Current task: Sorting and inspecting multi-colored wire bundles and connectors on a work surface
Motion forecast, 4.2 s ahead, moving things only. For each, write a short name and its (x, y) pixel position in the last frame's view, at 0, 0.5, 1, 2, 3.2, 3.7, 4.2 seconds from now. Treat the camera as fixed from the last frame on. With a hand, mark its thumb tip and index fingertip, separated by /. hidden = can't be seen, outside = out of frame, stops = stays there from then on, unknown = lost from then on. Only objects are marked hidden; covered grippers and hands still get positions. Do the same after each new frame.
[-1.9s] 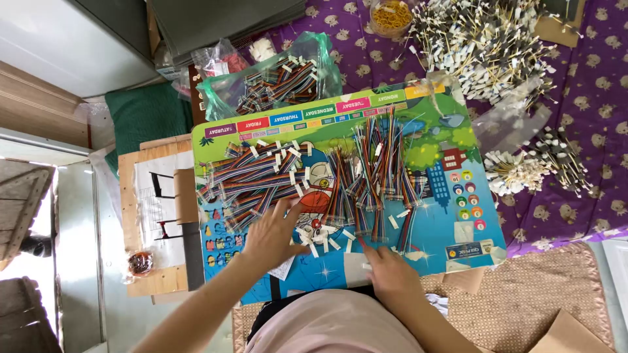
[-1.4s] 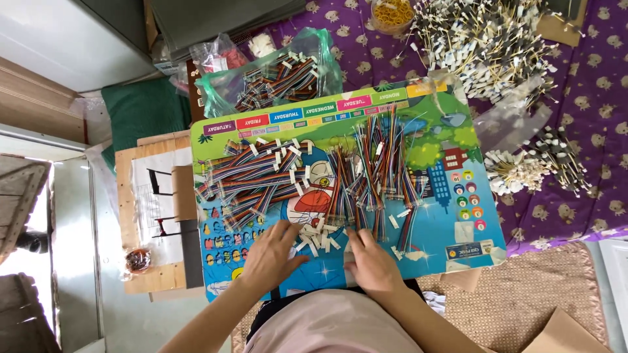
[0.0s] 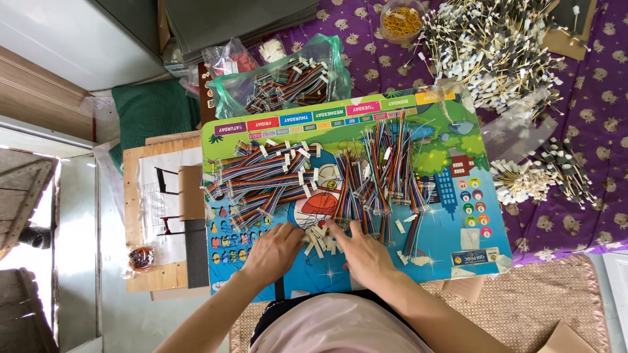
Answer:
handful of small white connectors: (320, 239) (322, 239) (326, 243) (329, 251) (357, 233) (390, 235) (369, 246)
left hand: (301, 239)/(300, 238) (286, 242)/(292, 235) (331, 266)/(324, 228) (328, 265)/(328, 238) (353, 240)/(362, 225) (332, 261)/(313, 226) (321, 246)/(319, 236)
right hand: (349, 263)/(331, 224) (348, 265)/(331, 226) (356, 264)/(335, 233) (340, 262)/(332, 246) (353, 212)/(347, 221) (390, 212)/(376, 215) (365, 228)/(350, 226)

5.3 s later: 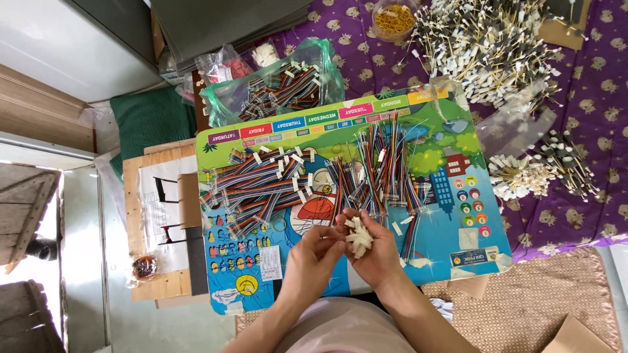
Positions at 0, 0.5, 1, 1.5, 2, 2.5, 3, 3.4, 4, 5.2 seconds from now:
handful of small white connectors: (358, 237) (390, 245) (370, 262) (401, 287) (385, 281) (400, 290) (400, 249) (401, 258) (400, 263) hidden
multicolored wire ribbon: (339, 191) (340, 196) (338, 216) (361, 229) (350, 234) (342, 225) (344, 266) (343, 277) (338, 275) (238, 306)
left hand: (343, 244)/(341, 242) (347, 219)/(334, 213) (335, 215)/(331, 226) (321, 209)/(346, 220) (356, 230)/(345, 246) (335, 185)/(347, 191) (371, 243)/(362, 260) (366, 254)/(370, 262) (362, 256)/(362, 264) (246, 285)/(257, 289)
right hand: (364, 212)/(345, 211) (402, 210)/(373, 228) (347, 243)/(346, 250) (371, 267)/(366, 283) (351, 264)/(360, 278) (359, 280)/(353, 284) (368, 210)/(382, 243) (367, 221)/(356, 239) (369, 227)/(383, 256) (237, 268)/(241, 282)

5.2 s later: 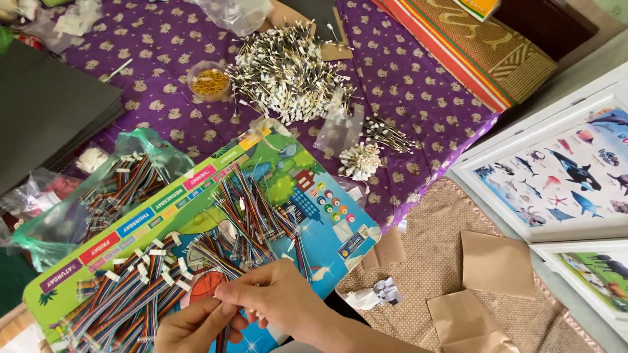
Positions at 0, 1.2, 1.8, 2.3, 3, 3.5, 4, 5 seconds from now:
handful of small white connectors: hidden (370, 278) (362, 295) (384, 279) (385, 278) (384, 280) (382, 281) (376, 270)
multicolored wire ribbon: (224, 329) (307, 294) (294, 297) (284, 290) (281, 289) (279, 291) (278, 295) (282, 297)
left hand: (232, 308)/(244, 311) (333, 274)/(337, 284) (330, 283)/(337, 289) (325, 282)/(330, 291) (326, 282)/(325, 292) (323, 286)/(325, 297) (325, 287)/(325, 299) (329, 289)/(329, 297)
right hand: (219, 290)/(225, 304) (354, 253)/(335, 241) (338, 270)/(327, 269) (347, 274)/(339, 267) (345, 278)/(341, 270) (347, 283)/(341, 275) (346, 281)/(342, 276) (343, 283)/(342, 280)

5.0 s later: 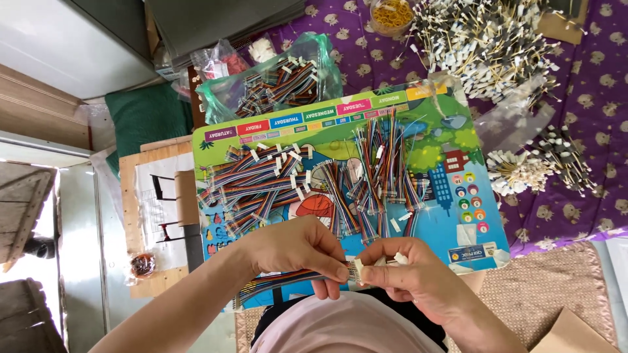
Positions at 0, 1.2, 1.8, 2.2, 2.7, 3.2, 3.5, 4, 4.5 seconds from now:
multicolored wire ribbon: (296, 279) (298, 280) (303, 278) (301, 291) (302, 292) (301, 292) (305, 277) (301, 276) (309, 260)
left hand: (347, 277)/(346, 285) (346, 271)/(340, 286) (343, 246)/(353, 246) (349, 265)/(326, 283) (350, 264)/(331, 282) (351, 269)/(307, 276) (344, 270)/(332, 287) (346, 269)/(341, 288) (346, 260)/(324, 269)
right hand: (360, 272)/(358, 267) (357, 271)/(358, 265) (364, 269)/(360, 258) (363, 273)/(363, 262) (363, 275)/(363, 267) (360, 275)/(360, 266) (359, 269)/(361, 264) (356, 270)/(357, 261) (357, 256)/(357, 249)

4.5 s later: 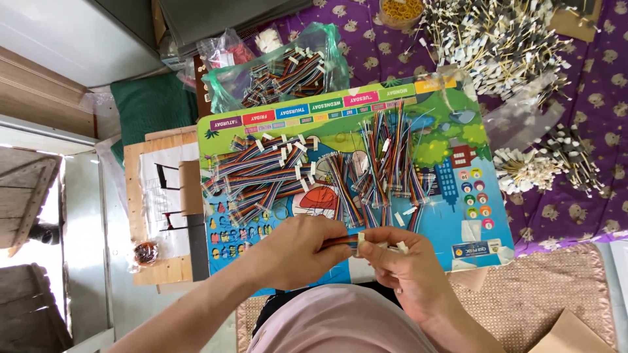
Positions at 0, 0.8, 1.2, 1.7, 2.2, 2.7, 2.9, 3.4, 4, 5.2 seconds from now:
handful of small white connectors: (398, 249) (401, 250) (385, 264) (397, 252) (415, 244) (409, 239) (411, 245) (406, 248) (409, 256) (397, 253)
multicolored wire ribbon: (314, 246) (258, 193) stops
multicolored wire ribbon: (343, 191) (345, 189) (353, 198) (347, 206) (348, 254) (339, 267) (337, 269) (336, 273) (335, 276) (330, 267)
left hand: (350, 249)/(328, 257) (358, 198)/(335, 213) (350, 208)/(351, 220) (361, 227)/(361, 234) (377, 224)/(378, 231) (377, 240)/(373, 254) (373, 245)/(367, 256) (368, 246)/(371, 252) (364, 246)/(366, 256) (366, 238)/(369, 248)
right hand: (361, 246)/(361, 239) (384, 223)/(375, 226) (372, 226)/(365, 246) (360, 250)/(359, 256) (392, 214)/(400, 248) (381, 209)/(369, 220) (380, 215)/(360, 220) (378, 213)/(357, 228) (385, 216)/(401, 258) (378, 213)/(389, 262)

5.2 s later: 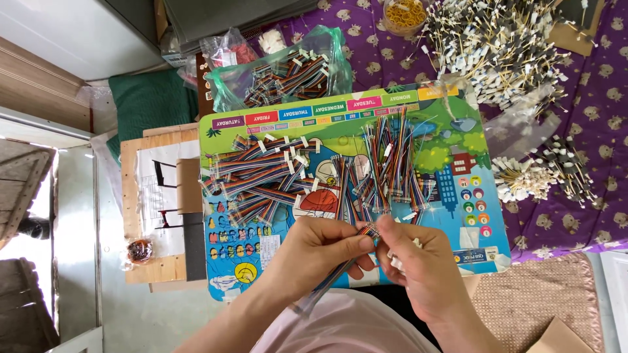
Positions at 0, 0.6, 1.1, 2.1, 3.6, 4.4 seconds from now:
handful of small white connectors: (401, 259) (407, 268) (405, 268) (402, 271) (412, 275) (406, 262)
multicolored wire ribbon: (336, 271) (336, 269) (341, 257) (332, 287) (307, 274) (303, 276)
left hand: (371, 243)/(374, 253) (369, 239)/(374, 246) (373, 247)/(372, 267) (365, 271)/(368, 284) (359, 275)/(353, 286) (360, 268)/(348, 282)
right hand: (383, 219)/(392, 267) (388, 225)/(392, 258) (380, 227)/(384, 260) (382, 248)/(376, 244) (376, 264)/(368, 257) (364, 262)/(367, 254)

